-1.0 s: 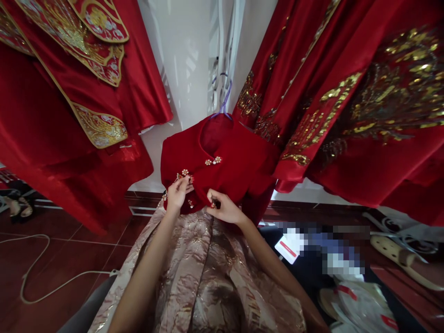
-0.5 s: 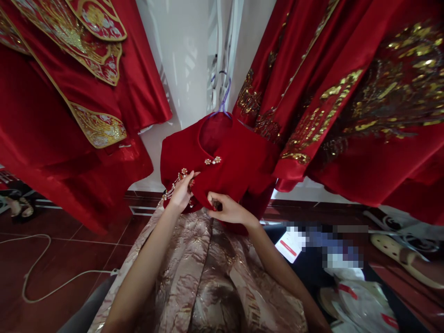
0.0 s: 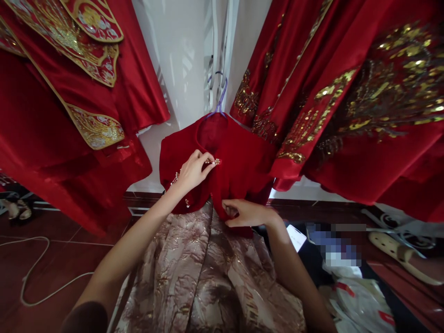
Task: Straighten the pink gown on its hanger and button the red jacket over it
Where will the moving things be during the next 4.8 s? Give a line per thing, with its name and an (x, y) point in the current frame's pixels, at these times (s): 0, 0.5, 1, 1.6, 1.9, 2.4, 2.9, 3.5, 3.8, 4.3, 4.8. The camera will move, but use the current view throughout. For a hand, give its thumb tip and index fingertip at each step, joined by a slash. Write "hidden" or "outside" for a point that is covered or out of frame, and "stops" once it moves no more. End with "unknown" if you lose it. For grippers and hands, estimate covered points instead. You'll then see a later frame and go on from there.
red velvet jacket: (221, 172) (221, 172) (219, 165) (218, 153) (209, 163) (158, 191) stops
pink brocade gown: (205, 268) (205, 268) (205, 268) (205, 268) (201, 249) (202, 247) (203, 247) (200, 252) stops
purple wire hanger: (219, 107) (219, 107) (219, 107) (220, 131) stops
left hand: (214, 166)/(214, 162) (216, 165)/(214, 166) (186, 149)/(183, 130) (165, 139)/(165, 134) (162, 172)/(162, 169) (167, 140)/(171, 133) (170, 134)/(172, 137) (173, 155)/(174, 158) (207, 160)/(209, 164) (196, 166)/(195, 169) (211, 168)/(208, 173)
right hand: (228, 225)/(230, 218) (221, 204)/(217, 195) (209, 150)/(236, 142) (251, 139)/(260, 147) (255, 140)/(269, 152) (267, 139)/(262, 145) (267, 140)/(265, 145) (279, 165)/(277, 170) (279, 169)/(276, 173) (287, 166)/(281, 170) (268, 143)/(267, 148)

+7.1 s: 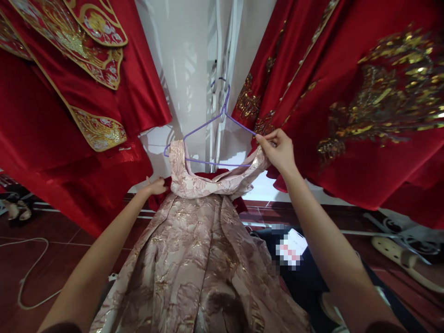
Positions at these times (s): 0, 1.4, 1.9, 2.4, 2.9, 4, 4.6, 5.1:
red velvet jacket: (158, 198) (187, 169) (186, 163) (219, 155) (225, 158) (228, 159) (225, 171) (223, 174)
pink brocade gown: (204, 252) (206, 257) (207, 272) stops
purple wire hanger: (222, 135) (224, 136) (220, 136) (223, 110) stops
left hand: (170, 189)/(168, 188) (210, 126)/(207, 128) (200, 138)/(198, 137) (194, 139)/(192, 138) (197, 143)/(196, 141) (191, 147)/(188, 146) (215, 173)/(209, 162) (211, 174)/(210, 170)
right hand: (259, 137)/(265, 142) (260, 128)/(263, 143) (219, 146)/(229, 144) (242, 137)/(254, 128) (280, 150)/(286, 141) (233, 157)/(236, 164) (224, 161)/(221, 163) (218, 172)/(218, 165)

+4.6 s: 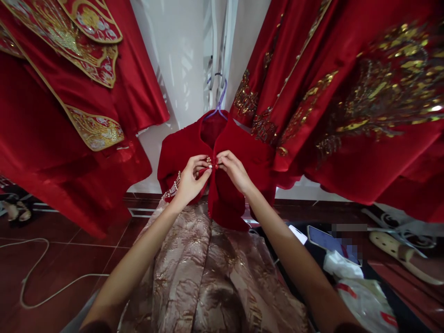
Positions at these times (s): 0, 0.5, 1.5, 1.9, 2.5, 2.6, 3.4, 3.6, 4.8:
left hand: (212, 171)/(207, 160) (208, 172)/(207, 168) (211, 169)/(210, 166) (211, 167)/(208, 167) (206, 173)/(207, 170) (205, 172)/(208, 169) (208, 170)/(207, 172) (209, 169)/(208, 172) (220, 188)/(221, 188)
right hand: (221, 159)/(219, 161) (215, 169)/(215, 163) (213, 167)/(213, 157) (215, 165)/(214, 158) (220, 168)/(219, 163) (221, 169)/(219, 164) (213, 168)/(212, 159) (213, 169)/(213, 158) (234, 185)/(232, 177)

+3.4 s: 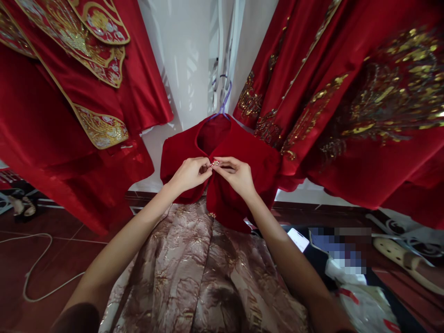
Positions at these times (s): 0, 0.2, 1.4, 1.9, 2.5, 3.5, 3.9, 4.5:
left hand: (211, 170)/(209, 172) (212, 169)/(211, 173) (223, 188)/(223, 189) (210, 196)/(210, 193) (185, 181)/(177, 172) (187, 177)/(185, 172) (186, 177)/(185, 174) (188, 194)/(182, 184)
right hand: (216, 169)/(215, 160) (216, 169)/(216, 159) (236, 185)/(234, 178) (217, 200)/(214, 184) (221, 193)/(226, 180) (191, 175)/(191, 170) (191, 174)/(190, 170) (201, 204)/(201, 194)

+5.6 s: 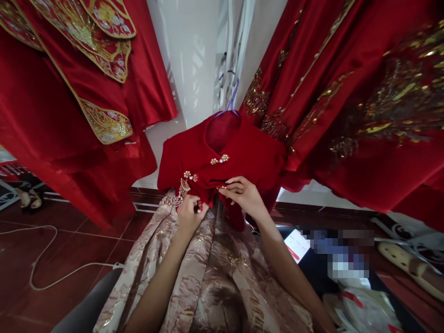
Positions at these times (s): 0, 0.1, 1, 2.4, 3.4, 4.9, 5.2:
left hand: (202, 205)/(199, 201) (203, 206)/(201, 200) (204, 205)/(205, 202) (202, 204)/(200, 199) (204, 206)/(203, 202) (199, 207)/(199, 206) (187, 188)/(190, 189)
right hand: (222, 191)/(228, 185) (223, 191)/(227, 186) (211, 201)/(206, 198) (216, 201)/(212, 192) (210, 200)/(208, 197) (207, 202)/(206, 198) (221, 197)/(219, 199)

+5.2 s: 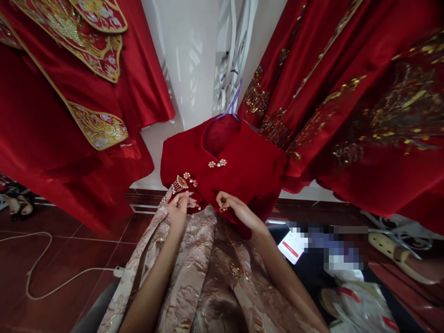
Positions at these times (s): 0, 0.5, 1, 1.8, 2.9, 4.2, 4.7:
red velvet jacket: (225, 172) (226, 175) (226, 174) (229, 177) (225, 153) (160, 204) (160, 204)
pink brocade gown: (207, 275) (207, 275) (207, 275) (207, 275) (207, 275) (207, 254) (206, 254)
purple wire hanger: (232, 109) (232, 109) (232, 109) (232, 109) (228, 135) (231, 135) (228, 137)
left hand: (188, 194)/(191, 194) (200, 185)/(197, 186) (222, 170)/(221, 164) (218, 167)/(216, 166) (166, 140)/(167, 140) (186, 144)/(188, 145) (167, 160)/(167, 165)
right hand: (224, 204)/(222, 207) (233, 209)/(233, 211) (240, 218)/(239, 218) (242, 226)/(235, 220) (260, 143)/(270, 151) (278, 142)/(275, 146) (290, 145)/(288, 146)

